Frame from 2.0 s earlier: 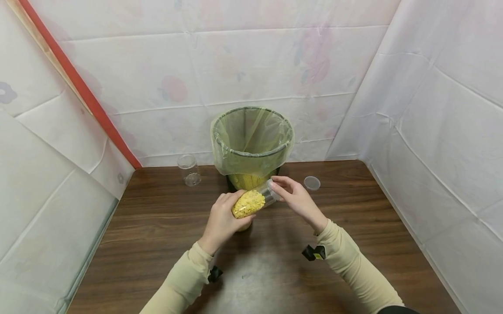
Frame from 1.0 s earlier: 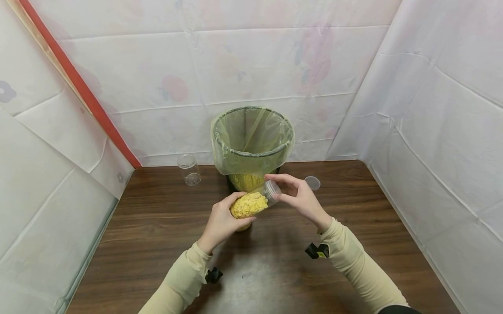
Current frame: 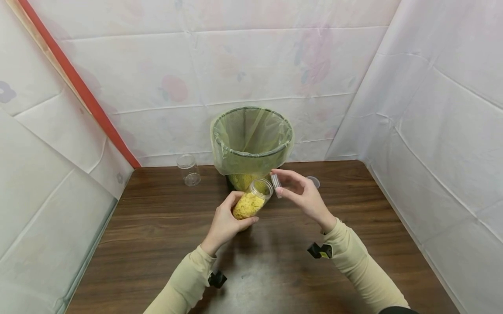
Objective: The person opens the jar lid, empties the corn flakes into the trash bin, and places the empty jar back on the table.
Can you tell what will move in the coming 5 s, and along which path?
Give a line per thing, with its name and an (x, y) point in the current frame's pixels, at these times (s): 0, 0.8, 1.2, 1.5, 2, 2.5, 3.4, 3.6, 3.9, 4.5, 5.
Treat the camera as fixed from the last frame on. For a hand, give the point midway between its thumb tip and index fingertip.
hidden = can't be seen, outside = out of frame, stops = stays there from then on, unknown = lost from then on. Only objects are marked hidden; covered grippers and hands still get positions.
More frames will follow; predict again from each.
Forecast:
tall clear plastic jar: (252, 200) (244, 196) (237, 192) (231, 189) (226, 189) (223, 189) (212, 188) (210, 188) stops
clear plastic jar lid: (277, 185) (287, 194) (293, 197) (297, 198) (304, 199) (309, 197) (313, 196) stops
left hand: (247, 209) (240, 206) (234, 203) (229, 201) (226, 198) (222, 197) (213, 196) (211, 196) (210, 196) stops
right hand: (268, 181) (278, 191) (283, 194) (288, 195) (295, 195) (300, 194) (305, 194) stops

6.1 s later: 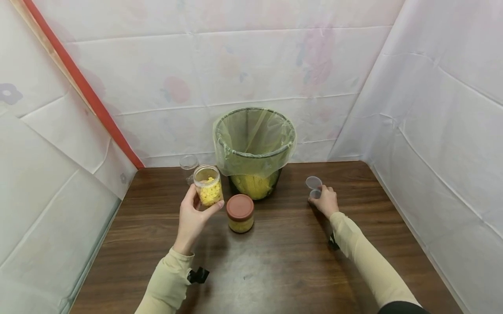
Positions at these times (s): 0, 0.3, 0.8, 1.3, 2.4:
tall clear plastic jar: (208, 186) (208, 183) (211, 175) (214, 166) (219, 152)
left hand: (209, 193) (208, 193) (210, 184) (213, 176) (214, 157)
right hand: (309, 193) (309, 188) (303, 171) (294, 155) (280, 146)

